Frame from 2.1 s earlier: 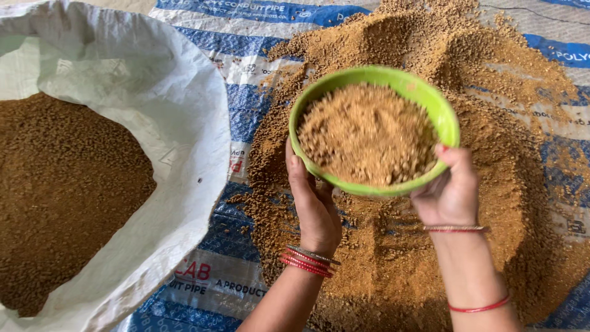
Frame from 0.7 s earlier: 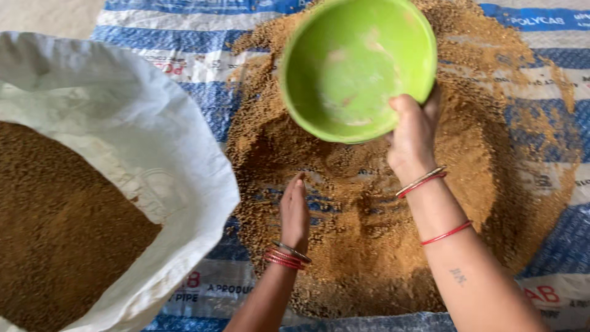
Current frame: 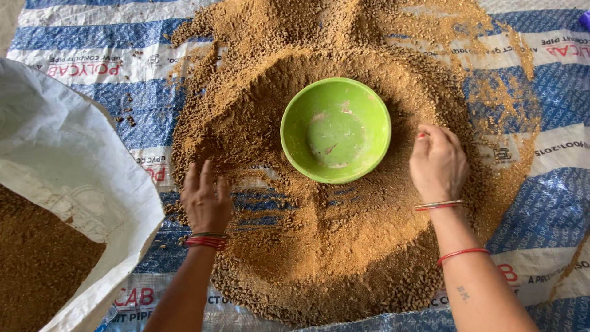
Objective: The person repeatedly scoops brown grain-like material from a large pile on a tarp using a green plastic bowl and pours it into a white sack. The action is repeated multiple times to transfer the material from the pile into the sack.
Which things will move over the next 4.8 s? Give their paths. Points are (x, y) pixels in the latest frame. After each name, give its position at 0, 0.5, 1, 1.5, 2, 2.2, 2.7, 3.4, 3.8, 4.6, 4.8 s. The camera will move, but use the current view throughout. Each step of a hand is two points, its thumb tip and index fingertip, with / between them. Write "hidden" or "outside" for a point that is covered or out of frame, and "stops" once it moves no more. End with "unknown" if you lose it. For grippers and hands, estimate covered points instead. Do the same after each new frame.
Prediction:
left hand: (220, 178)/(203, 162) (223, 200)/(198, 180) (298, 202)/(283, 175) (308, 197)/(307, 186) (307, 147)/(323, 141) (298, 128)/(292, 128) (201, 198)/(186, 192) (258, 209)/(240, 194) (291, 207)/(281, 189) (302, 136)/(313, 134) (267, 126)/(257, 119)
right hand: (422, 139)/(423, 133) (394, 171)/(413, 149) (331, 189)/(350, 169) (322, 196)/(321, 185) (347, 151)/(332, 141) (380, 119)/(370, 127) (402, 176)/(438, 163) (328, 202)/(355, 180) (312, 202)/(333, 185) (345, 128)/(325, 133) (412, 109)/(431, 98)

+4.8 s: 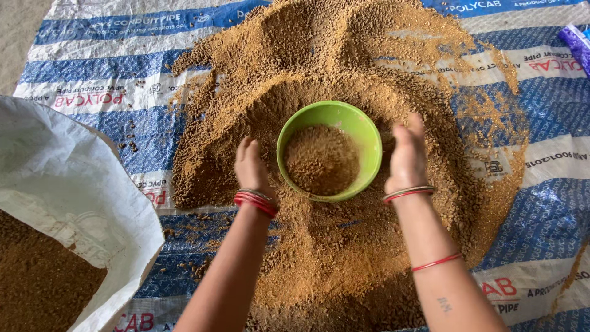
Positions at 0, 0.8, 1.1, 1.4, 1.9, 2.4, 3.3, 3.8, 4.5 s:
left hand: (257, 143)/(248, 137) (295, 195)/(288, 181) (304, 204)/(300, 190) (298, 207)/(300, 200) (286, 175)/(306, 172) (239, 186)/(223, 181) (287, 241)/(270, 217) (294, 218)/(297, 206) (289, 130)/(285, 124)
right hand: (395, 124)/(413, 112) (350, 196)/(368, 177) (331, 205)/(341, 198) (316, 209)/(325, 203) (329, 179)/(319, 171) (404, 157)/(431, 148) (316, 220)/(339, 200) (318, 215)/(319, 206) (345, 129)/(352, 120)

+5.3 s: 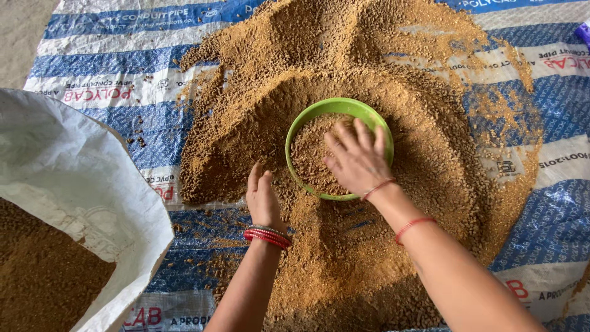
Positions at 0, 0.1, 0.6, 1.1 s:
green plastic bowl: (338, 148) (338, 148) (328, 150) (308, 128)
left hand: (268, 175)/(256, 165) (271, 180)/(256, 170) (291, 179)/(286, 173) (254, 179)/(266, 173)
right hand: (326, 159)/(329, 130) (355, 148)/(368, 121) (360, 163)/(362, 165) (353, 136)/(355, 132)

